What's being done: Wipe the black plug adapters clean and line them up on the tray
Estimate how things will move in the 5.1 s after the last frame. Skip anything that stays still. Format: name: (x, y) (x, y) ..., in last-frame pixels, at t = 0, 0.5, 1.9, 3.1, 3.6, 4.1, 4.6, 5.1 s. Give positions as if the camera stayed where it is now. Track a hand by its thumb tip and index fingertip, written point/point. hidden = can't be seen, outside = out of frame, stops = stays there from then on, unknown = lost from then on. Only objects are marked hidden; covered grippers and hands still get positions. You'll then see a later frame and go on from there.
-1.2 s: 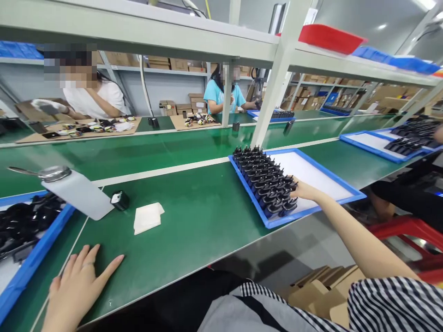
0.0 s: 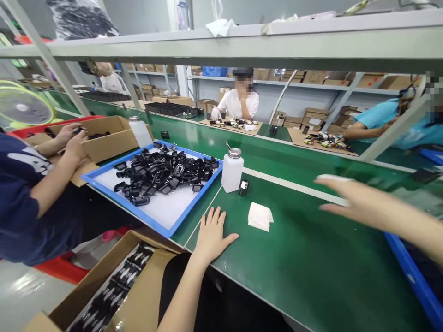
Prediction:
white wiping cloth: (260, 217) (260, 217) (247, 211) (256, 218) stops
black plug adapter: (244, 187) (234, 208) (222, 211) (224, 214) (224, 214) (224, 214) (224, 214) (220, 212)
black pronged adapter cap: hidden hidden hidden hidden (199, 185) (209, 183) (227, 199) (223, 202)
left hand: (237, 232)/(225, 212) (233, 236)/(222, 209) (228, 222)/(224, 204) (186, 189)/(190, 181) (196, 191)/(196, 186) (205, 189)/(199, 187) (220, 209)/(216, 205) (223, 219)/(218, 205)

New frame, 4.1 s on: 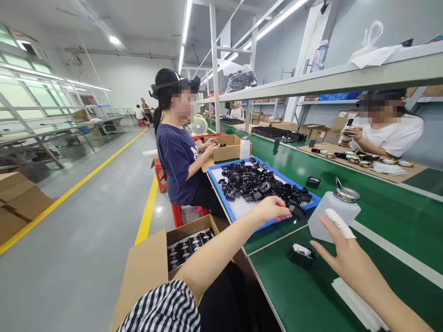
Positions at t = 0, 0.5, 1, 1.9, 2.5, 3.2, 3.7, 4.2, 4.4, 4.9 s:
black plug adapter: (302, 256) (302, 256) (296, 250) (299, 256) (295, 252) (296, 252) (308, 258) (315, 263) (310, 258) (304, 257)
black pronged adapter cap: (296, 210) (314, 240) (305, 241) (324, 244) (307, 253) (304, 251) (310, 254) (308, 253) stops
left hand: (288, 214)/(284, 209) (301, 244)/(298, 238) (299, 259)/(297, 239) (300, 266)/(300, 248) (301, 262)/(301, 244) (302, 261)/(303, 248) (304, 266)/(297, 253) (297, 268)/(302, 269) (302, 264)/(298, 259) (303, 261)/(300, 251)
right hand: (316, 236)/(315, 215) (328, 248)/(317, 241) (317, 240)/(311, 229) (321, 245)/(308, 229) (309, 260)/(303, 243) (308, 257)/(300, 246) (307, 257)/(303, 262) (307, 257)/(300, 255) (310, 262)/(310, 263) (370, 266)/(365, 251)

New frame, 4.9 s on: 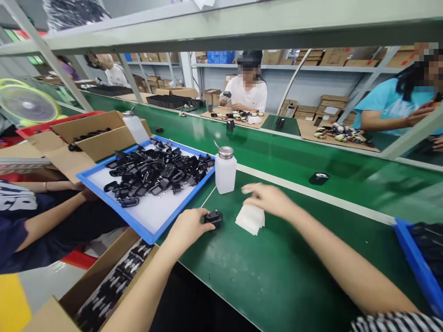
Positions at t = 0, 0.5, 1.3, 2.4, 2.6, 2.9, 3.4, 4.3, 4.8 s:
white wiping cloth: (251, 218) (251, 218) (251, 218) (244, 228) (250, 219) (227, 233) (242, 230) (246, 237) (244, 236)
black plug adapter: (214, 219) (210, 199) stops
black plug adapter: (319, 178) (280, 202) (232, 232) (230, 232) (231, 232) (222, 235) (229, 234) (225, 241) (225, 241)
black pronged adapter cap: (214, 216) (210, 195) stops
black pronged adapter cap: hidden hidden (165, 173) hidden hidden hidden hidden (222, 277) (219, 284)
left hand: (214, 223)/(212, 215) (209, 205)/(206, 192) (174, 182)/(176, 179) (230, 241)/(223, 231) (231, 242)/(225, 230) (232, 243)/(226, 237) (231, 243)/(225, 233) (220, 238)/(231, 232) (175, 283)/(186, 269)

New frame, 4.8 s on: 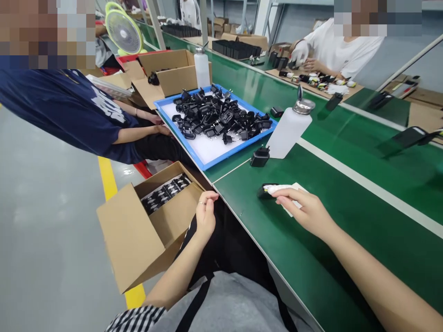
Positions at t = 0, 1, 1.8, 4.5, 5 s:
white wiping cloth: (288, 196) (293, 204) stops
black plug adapter: (267, 192) (267, 192) (272, 188) (254, 171) (254, 171)
black plug adapter: (276, 113) (276, 113) (276, 113) (288, 195) (269, 194)
black pronged adapter cap: (260, 216) (252, 223) (273, 184) (255, 168) (255, 168)
left hand: (216, 203)/(223, 201) (243, 214)/(244, 199) (265, 202)/(261, 180) (219, 154)/(218, 147) (212, 138)/(210, 132)
right hand: (278, 200)/(270, 200) (256, 229)/(249, 218) (278, 185)/(271, 181) (279, 196)/(285, 184) (294, 193)/(302, 186)

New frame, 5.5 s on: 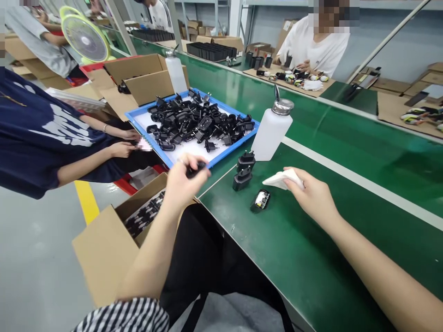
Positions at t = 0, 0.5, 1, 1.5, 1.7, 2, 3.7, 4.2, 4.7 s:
white wiping cloth: (284, 180) (257, 196) (290, 189) stops
black plug adapter: (260, 201) (254, 207) (259, 200) (259, 200) (259, 200) (262, 201) (262, 202) (263, 203) (265, 198)
black pronged adapter cap: (196, 169) (209, 184) (222, 199) (247, 226) (260, 226) (262, 199) (263, 199) (265, 201) (266, 196)
left hand: (207, 171)/(200, 169) (260, 208)/(254, 202) (240, 193)/(240, 187) (237, 195)/(256, 200) (245, 203)/(264, 197) (256, 211)/(255, 191) (258, 211)/(251, 207) (253, 212)/(251, 207) unknown
right hand: (287, 180)/(284, 173) (266, 203)/(256, 199) (291, 192)/(296, 169) (257, 221)/(242, 214) (276, 218)/(255, 211) (275, 200)/(261, 192) unknown

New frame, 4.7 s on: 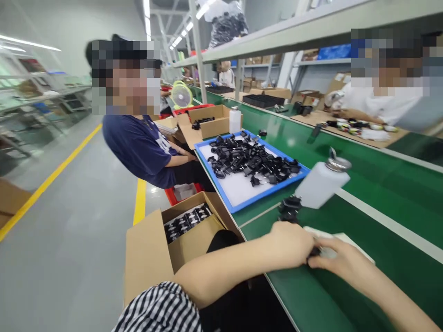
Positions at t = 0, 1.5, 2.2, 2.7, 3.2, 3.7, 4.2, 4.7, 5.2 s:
black plug adapter: (291, 205) (291, 205) (296, 205) (337, 230) hidden hidden hidden hidden hidden
black plug adapter: (287, 218) (302, 215) (296, 215) (338, 253) hidden hidden hidden hidden hidden
black plug adapter: (314, 251) (296, 234) (294, 225) (330, 277) hidden hidden hidden hidden hidden
black pronged adapter cap: (314, 249) (298, 230) hidden hidden hidden hidden hidden hidden hidden
right hand: (309, 259)/(302, 250) (305, 208)/(308, 209) (315, 203)/(298, 198) outside/(359, 217) unknown

